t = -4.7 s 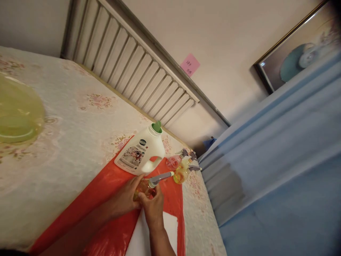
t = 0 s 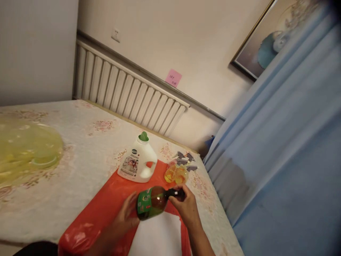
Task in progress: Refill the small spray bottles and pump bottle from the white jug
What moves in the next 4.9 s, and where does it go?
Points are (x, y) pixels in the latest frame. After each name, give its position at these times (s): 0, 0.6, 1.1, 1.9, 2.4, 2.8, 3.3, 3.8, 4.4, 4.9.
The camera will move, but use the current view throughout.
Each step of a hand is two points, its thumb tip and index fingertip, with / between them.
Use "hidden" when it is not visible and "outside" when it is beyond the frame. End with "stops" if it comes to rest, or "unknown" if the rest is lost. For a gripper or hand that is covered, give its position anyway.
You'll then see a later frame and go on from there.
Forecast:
dark green pump bottle: (151, 202) (148, 225) (147, 235) (137, 222) (126, 211) (128, 207) (129, 209) (130, 209) stops
black pump head with white tube: (175, 193) (181, 211) (183, 217) (170, 212) (147, 203) (141, 205) (141, 205) (143, 201) (157, 195) (163, 196)
left hand: (138, 214)/(136, 191) (146, 230)/(151, 212) (141, 227)/(152, 227) (136, 243)/(133, 211) (130, 224)/(129, 199) (139, 212)/(139, 199) (137, 214)/(141, 199) (141, 213)/(141, 200) (139, 216)/(141, 200) (139, 219)/(141, 202)
right hand: (171, 197)/(173, 190) (177, 216)/(182, 201) (180, 224)/(182, 215) (166, 218)/(168, 210) (146, 211)/(146, 202) (142, 213)/(141, 204) (141, 214)/(139, 205) (143, 209)/(142, 199) (154, 200)/(155, 191) (160, 199)/(162, 190)

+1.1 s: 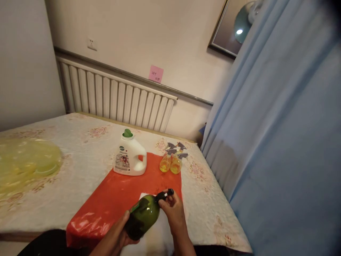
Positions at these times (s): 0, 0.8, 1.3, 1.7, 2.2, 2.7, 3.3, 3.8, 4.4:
dark green pump bottle: (142, 217) (135, 209) (126, 202) (127, 199) (128, 200) (128, 200) (130, 199) stops
black pump head with white tube: (164, 195) (155, 194) (135, 190) (130, 191) (130, 192) (131, 188) (139, 180) (145, 181) (151, 184)
left hand: (129, 208)/(142, 208) (131, 223)/(127, 199) (126, 210)/(123, 190) (132, 199)/(131, 188) (130, 200)/(132, 188) (132, 199)/(132, 189) (131, 202)/(132, 189) (131, 204)/(132, 190) (130, 205)/(131, 191)
right hand: (159, 200)/(163, 193) (152, 199)/(154, 192) (134, 196)/(134, 189) (131, 198)/(129, 191) (130, 199)/(127, 192) (131, 194)/(129, 187) (136, 185)/(137, 177) (142, 183)/(145, 177) (148, 184)/(152, 180)

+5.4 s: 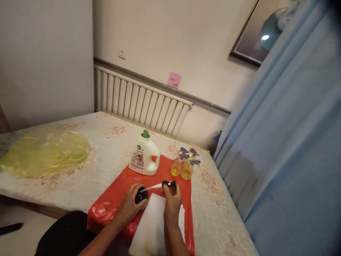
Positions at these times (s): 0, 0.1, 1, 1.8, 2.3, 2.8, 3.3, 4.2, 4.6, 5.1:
dark green pump bottle: (141, 196) (140, 197) (141, 197) (141, 196) (141, 196) (141, 196) (141, 197) (139, 185) (140, 181) (141, 182)
black pump head with white tube: (167, 185) (167, 184) (169, 191) (169, 187) (167, 186) (168, 186) (169, 187) (174, 196) (173, 196) (173, 193)
left hand: (144, 198)/(145, 186) (144, 198)/(145, 186) (144, 197)/(145, 186) (144, 198)/(145, 186) (144, 198)/(144, 186) (144, 197)/(144, 185) (144, 197)/(144, 185) (144, 186)/(145, 178) (143, 182)/(145, 174) (139, 188)/(145, 171)
right hand: (166, 184)/(169, 181) (166, 184)/(169, 181) (169, 187)/(169, 190) (169, 187)/(171, 184) (166, 186)/(170, 184) (168, 187)/(170, 184) (168, 187)/(171, 185) (175, 194)/(176, 198) (174, 193)/(176, 198) (173, 191)/(177, 195)

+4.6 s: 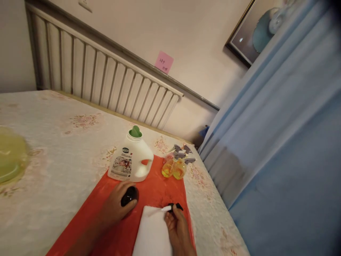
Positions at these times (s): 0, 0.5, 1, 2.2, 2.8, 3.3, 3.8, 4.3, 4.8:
black pump head with white tube: (173, 208) (173, 204) (172, 195) (161, 182) (173, 194) (168, 197) (160, 194) stops
white jug with green spout: (131, 157) (131, 157) (131, 157) (131, 157) (131, 157) (131, 157) (131, 157) (130, 160) (131, 144)
left hand: (134, 197)/(135, 185) (128, 207)/(135, 182) (127, 209)/(134, 181) (126, 208)/(135, 182) (126, 211)/(135, 183) (126, 212)/(135, 183) stops
right hand: (174, 204)/(176, 208) (174, 201)/(176, 205) (173, 192)/(176, 195) (162, 181)/(166, 178) (172, 188)/(175, 193) (171, 191)/(176, 197) (158, 173)/(160, 171) (141, 161)/(142, 159) (139, 143)/(142, 144)

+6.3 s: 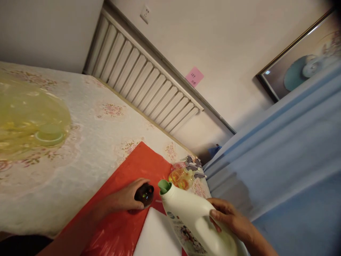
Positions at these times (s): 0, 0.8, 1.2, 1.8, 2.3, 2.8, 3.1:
white jug with green spout: (198, 224) (200, 223) (200, 221) (201, 220) (201, 218) stops
right hand: (210, 212)/(203, 213) (204, 208)/(204, 213) (203, 205)/(204, 211) (203, 202)/(204, 208) (202, 201)/(201, 205) stops

